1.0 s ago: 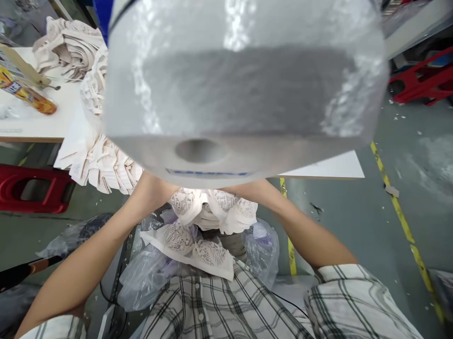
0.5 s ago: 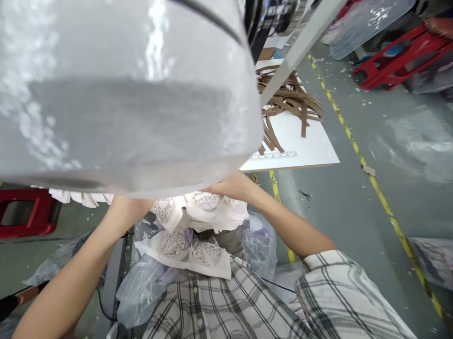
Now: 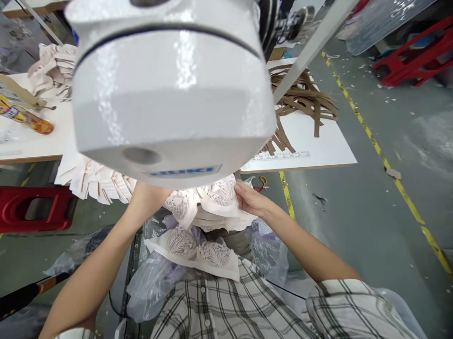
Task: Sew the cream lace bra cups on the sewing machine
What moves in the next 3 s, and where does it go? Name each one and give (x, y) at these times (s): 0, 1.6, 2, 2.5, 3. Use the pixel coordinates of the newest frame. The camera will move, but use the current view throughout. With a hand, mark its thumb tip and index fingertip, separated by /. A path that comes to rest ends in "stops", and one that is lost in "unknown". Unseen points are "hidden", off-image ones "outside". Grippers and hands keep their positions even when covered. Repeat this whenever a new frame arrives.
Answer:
cream lace bra piece: (200, 199) (198, 210) (202, 208) (203, 206) (227, 203)
left hand: (178, 179)/(171, 179) (177, 186)/(175, 191) (202, 237)/(181, 205) (175, 238)/(181, 228) (184, 217)/(192, 206)
right hand: (233, 187)/(219, 184) (197, 186)/(220, 193) (218, 191)/(231, 201) (227, 196)/(228, 202) (280, 201)/(282, 204)

